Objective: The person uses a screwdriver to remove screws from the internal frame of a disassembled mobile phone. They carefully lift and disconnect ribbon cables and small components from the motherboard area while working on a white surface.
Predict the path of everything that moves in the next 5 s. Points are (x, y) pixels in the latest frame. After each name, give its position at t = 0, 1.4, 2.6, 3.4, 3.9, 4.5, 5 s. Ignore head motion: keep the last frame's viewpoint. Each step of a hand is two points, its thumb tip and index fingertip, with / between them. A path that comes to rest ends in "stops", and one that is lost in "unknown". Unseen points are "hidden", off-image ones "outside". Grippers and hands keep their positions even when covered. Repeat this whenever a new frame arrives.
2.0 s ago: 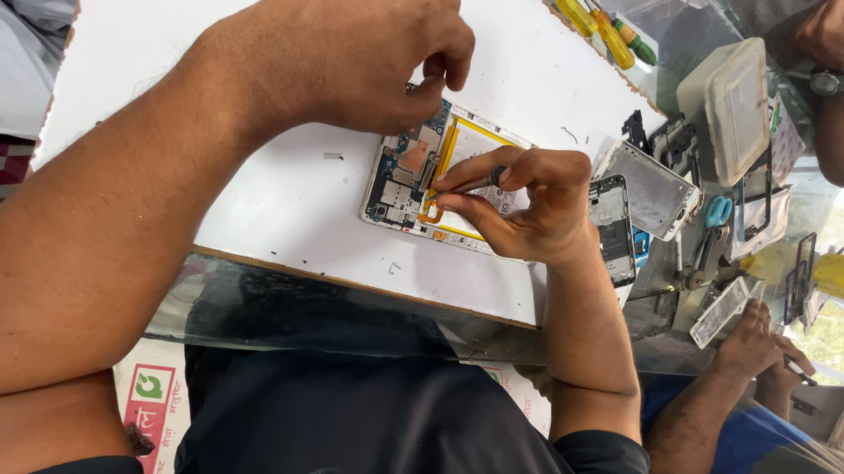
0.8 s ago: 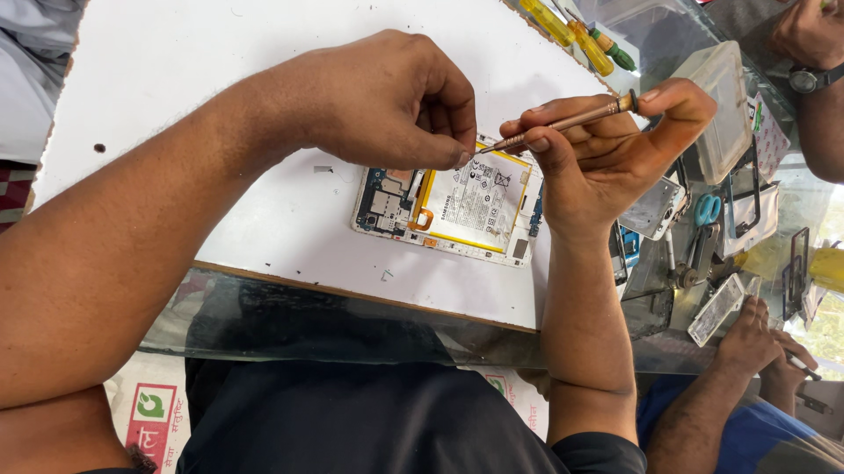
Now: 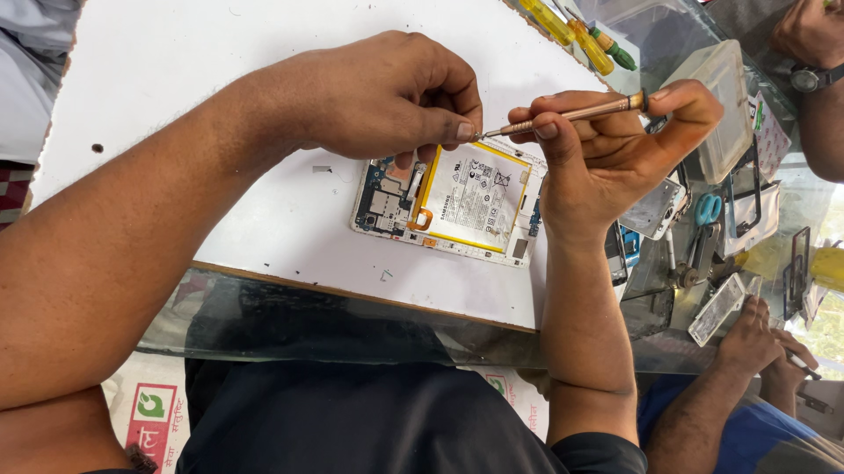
copper-coloured precision screwdriver: (567, 117) (562, 122) (539, 125) (523, 121) (529, 120) (487, 153) (473, 157)
left hand: (474, 127)/(459, 139) (459, 124)/(453, 128) (449, 117)/(443, 108) (446, 118)/(439, 112) (436, 127)/(438, 105) (393, 163)/(392, 148) (394, 165)/(390, 147)
right hand: (552, 115)/(639, 112) (543, 117)/(635, 121) (507, 121)/(602, 129) (492, 121)/(579, 122) (498, 117)/(590, 117) (462, 159)/(542, 142) (454, 166)/(524, 144)

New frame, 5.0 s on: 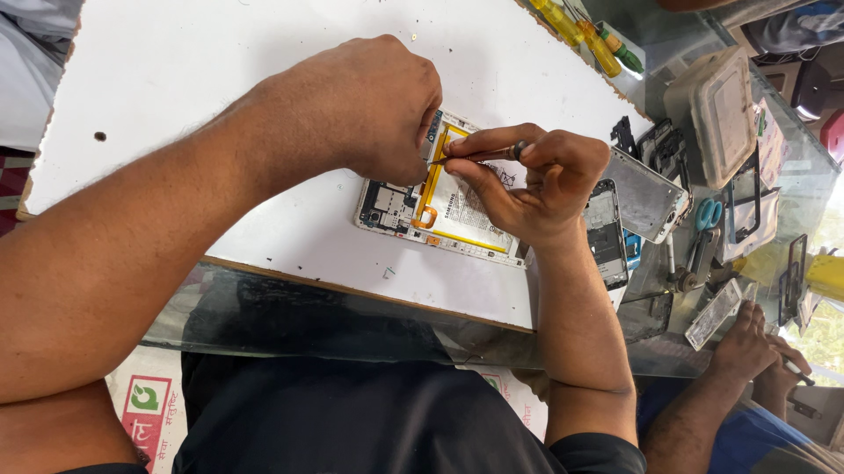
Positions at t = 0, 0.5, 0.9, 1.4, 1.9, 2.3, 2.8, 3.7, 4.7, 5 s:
copper-coloured precision screwdriver: (480, 157) (478, 157) (465, 157) (476, 159) (467, 160) (478, 147) (470, 155) (479, 144) (475, 166) (468, 170)
left hand: (397, 162)/(393, 143) (400, 168)/(395, 141) (395, 160)/(391, 146) (399, 167)/(393, 125) (400, 168)/(393, 130) (399, 167)/(389, 128) (398, 164)/(391, 127) (403, 168)/(391, 127) (400, 156)/(431, 137) (409, 157)/(426, 137)
right hand: (459, 165)/(533, 146) (455, 164)/(530, 148) (441, 166)/(503, 157) (454, 154)/(515, 145) (447, 166)/(503, 151) (439, 152)/(517, 132) (437, 164)/(510, 144) (454, 152)/(519, 139) (458, 170)/(518, 175) (449, 170)/(511, 172)

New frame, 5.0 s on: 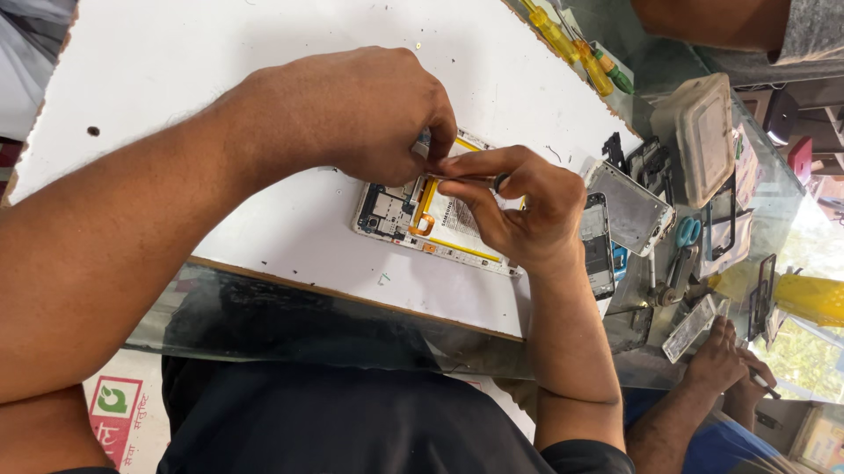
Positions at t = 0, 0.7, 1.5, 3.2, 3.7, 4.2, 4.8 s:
copper-coloured precision screwdriver: (470, 180) (474, 170) (463, 167) (523, 162) (510, 155) (523, 156) (548, 155)
left hand: (410, 166)/(427, 146) (409, 168)/(420, 140) (409, 166)/(419, 141) (394, 408)/(427, 387) (352, 62)/(357, 71) (408, 104)/(424, 90) (452, 165)/(452, 146)
right hand: (450, 180)/(511, 184) (440, 176)/(516, 165) (437, 182)/(505, 161) (493, 165)/(589, 151) (489, 154)/(574, 145) (506, 157)/(587, 146) (531, 157)/(613, 153)

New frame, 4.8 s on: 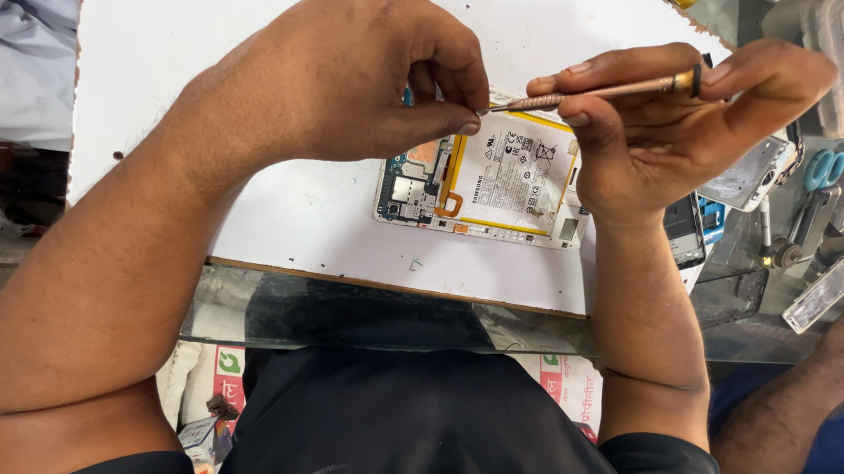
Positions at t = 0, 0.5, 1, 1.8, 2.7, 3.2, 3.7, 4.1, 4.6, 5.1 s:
copper-coloured precision screwdriver: (596, 95) (579, 110) (596, 106) (551, 148) (567, 132) (563, 130) (527, 136) (538, 135) (533, 141) (523, 144)
left hand: (472, 125)/(470, 102) (452, 119)/(461, 96) (414, 134)/(443, 143) (422, 137)/(439, 138) (417, 148)/(418, 141) (416, 161)/(445, 116) (417, 167)/(429, 120) (421, 147)/(429, 155) (379, 240)/(363, 226) (390, 216)/(389, 176)
right hand: (574, 100)/(696, 79) (556, 105)/(668, 102) (573, 103)/(685, 93) (524, 151)/(638, 118) (524, 138)/(644, 103) (527, 134)/(644, 103) (502, 151)/(592, 121) (509, 145)/(612, 115) (507, 158)/(588, 129) (495, 160)/(575, 142)

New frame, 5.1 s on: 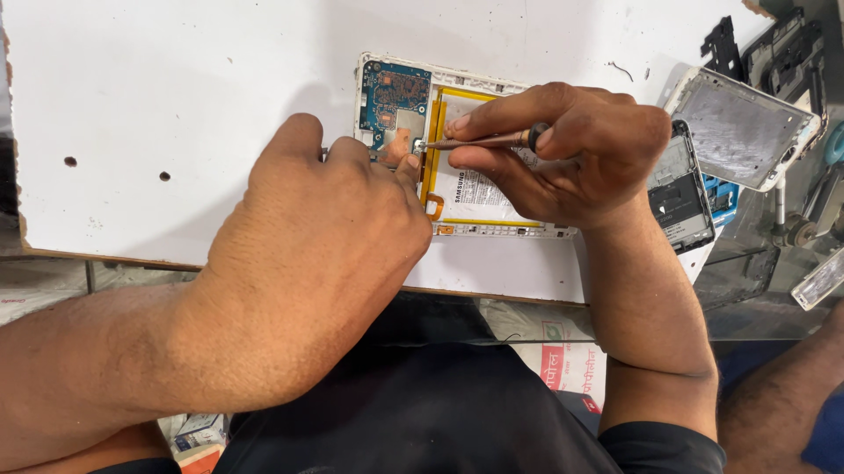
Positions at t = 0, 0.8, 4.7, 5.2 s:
copper-coloured precision screwdriver: (488, 141) (450, 146) (446, 194) (436, 205)
left hand: (356, 219)/(351, 177) (350, 224)/(338, 227) (375, 85)/(383, 61) (397, 149)/(412, 110)
right hand: (461, 158)/(544, 139) (416, 160)/(489, 151) (441, 182)/(488, 205) (402, 182)/(456, 199)

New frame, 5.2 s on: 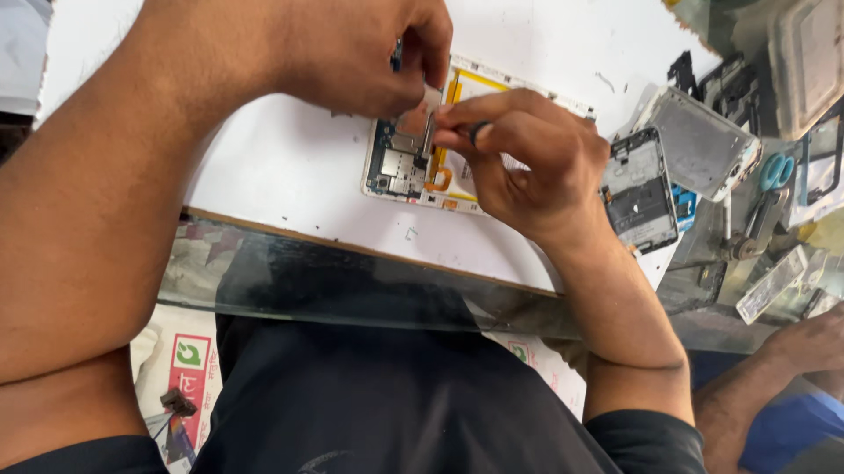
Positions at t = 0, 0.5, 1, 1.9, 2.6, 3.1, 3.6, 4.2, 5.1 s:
copper-coloured precision screwdriver: (462, 130) (481, 112) (459, 133) (533, 65) (551, 56) (552, 55) (553, 30) (534, 45) (541, 41)
left hand: (412, 99)/(427, 68) (405, 102)/(417, 83) (400, 89)/(424, 77) (392, 72)/(416, 81) (410, 62)/(417, 51) outside (412, 134)/(419, 107) (419, 109)/(428, 100) (410, 110)/(411, 91)
right hand: (427, 113)/(487, 116) (433, 123)/(515, 109) (429, 120)/(498, 109) (501, 77)/(598, 48) (531, 59)/(643, 21) (530, 60)/(638, 17) (533, 22)/outside (531, 35)/outside (523, 44)/outside

